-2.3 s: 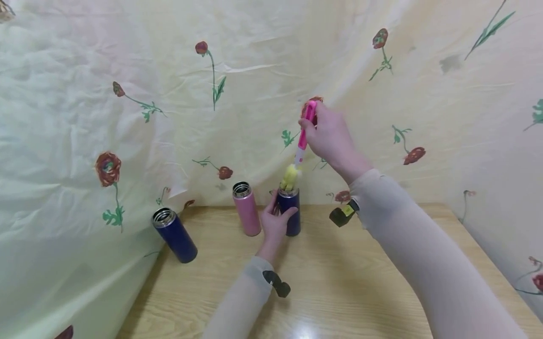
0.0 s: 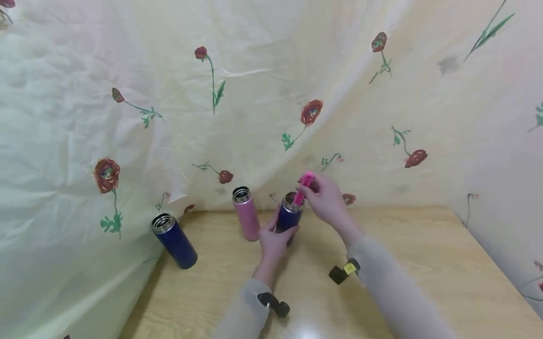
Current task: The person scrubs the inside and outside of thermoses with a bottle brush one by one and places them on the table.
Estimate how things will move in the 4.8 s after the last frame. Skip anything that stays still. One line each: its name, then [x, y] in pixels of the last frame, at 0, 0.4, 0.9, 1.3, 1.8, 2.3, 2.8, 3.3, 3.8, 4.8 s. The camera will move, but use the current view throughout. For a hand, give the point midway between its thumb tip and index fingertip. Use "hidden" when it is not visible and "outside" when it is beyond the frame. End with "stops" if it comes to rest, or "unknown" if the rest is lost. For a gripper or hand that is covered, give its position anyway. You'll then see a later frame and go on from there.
dark blue thermos: [288, 218] [294, 231] [298, 236] [298, 236] [295, 233] [293, 234] [294, 241] [296, 249] [301, 240] [298, 239]
pink-handled bottle brush with yellow sponge: [300, 198] [315, 218] [322, 226] [330, 224] [340, 223] [354, 224] [353, 229] [336, 239] [321, 232] [338, 225]
left hand: [298, 215] [304, 231] [306, 236] [306, 237] [304, 238] [304, 238] [304, 242] [305, 249] [310, 242] [305, 239]
right hand: [307, 186] [332, 204] [344, 214] [360, 214] [378, 211] [404, 209] [401, 222] [371, 234] [337, 229] [374, 210]

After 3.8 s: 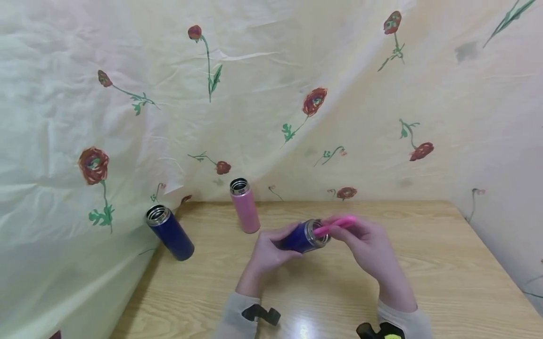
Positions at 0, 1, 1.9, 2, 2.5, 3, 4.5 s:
dark blue thermos: [300, 237] [297, 235] [287, 230] [286, 229] [281, 224] [291, 229] [297, 236]
pink-handled bottle brush with yellow sponge: [322, 232] [339, 225] [353, 226] [355, 226] [341, 222] [317, 229] [320, 229]
left hand: [310, 240] [304, 236] [295, 233] [295, 232] [295, 229] [300, 232] [307, 237]
right hand: [338, 228] [379, 211] [409, 214] [411, 214] [389, 212] [345, 223] [342, 219]

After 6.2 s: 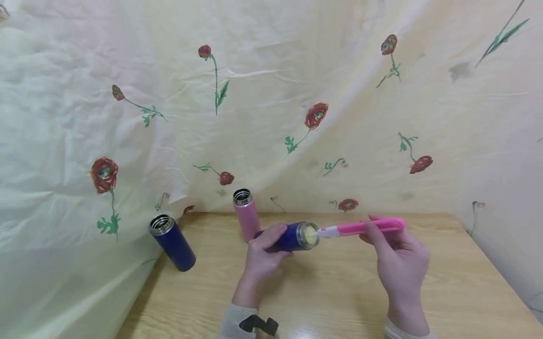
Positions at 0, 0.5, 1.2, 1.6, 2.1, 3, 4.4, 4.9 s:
pink-handled bottle brush with yellow sponge: [339, 231] [350, 229] [343, 242] [332, 234] [321, 235] [356, 231] [422, 228] [372, 228]
right hand: [377, 223] [398, 219] [388, 238] [366, 225] [344, 229] [404, 219] [503, 232] [431, 218]

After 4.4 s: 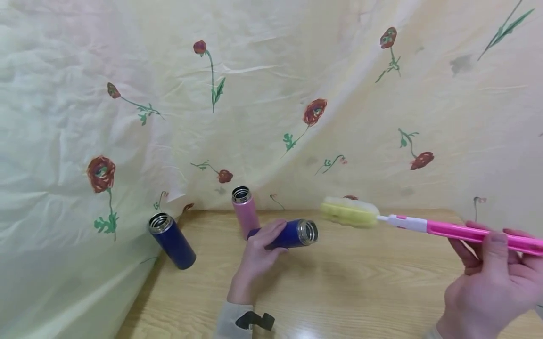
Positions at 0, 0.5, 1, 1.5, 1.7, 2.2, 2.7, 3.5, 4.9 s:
pink-handled bottle brush with yellow sponge: [422, 226] [370, 226] [374, 224] [377, 222] [379, 221] [380, 220] [381, 222] [374, 225] [372, 236]
right hand: [504, 230] [431, 216] [433, 218] [438, 218] [439, 217] [439, 216] [440, 217] [428, 218] [426, 222]

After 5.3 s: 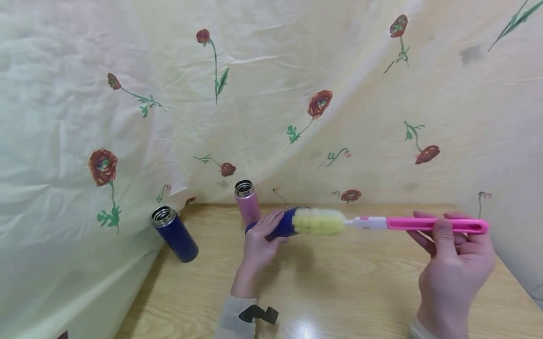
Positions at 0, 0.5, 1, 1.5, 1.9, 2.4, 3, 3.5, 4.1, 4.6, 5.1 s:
dark blue thermos: [283, 224] [293, 236] [298, 240] [300, 240] [300, 240] [300, 241] [300, 241] [294, 235] [288, 231] [293, 233] [300, 240]
pink-handled bottle brush with yellow sponge: [384, 223] [382, 210] [370, 211] [368, 210] [362, 211] [365, 209] [363, 212] [352, 220] [341, 244] [347, 237] [362, 216]
left hand: [295, 225] [297, 221] [303, 222] [301, 217] [302, 219] [304, 219] [303, 219] [294, 215] [288, 212] [292, 214] [301, 218]
right hand: [450, 214] [435, 213] [421, 214] [419, 214] [412, 216] [415, 213] [410, 214] [397, 215] [378, 223] [385, 221] [408, 216]

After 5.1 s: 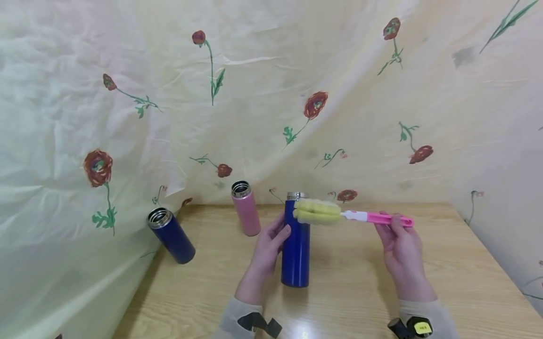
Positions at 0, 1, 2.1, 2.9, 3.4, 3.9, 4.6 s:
pink-handled bottle brush with yellow sponge: [357, 216] [363, 212] [348, 227] [342, 248] [357, 219] [361, 218] [364, 216]
right hand: [402, 215] [410, 214] [389, 218] [378, 223] [402, 215] [407, 213] [411, 214]

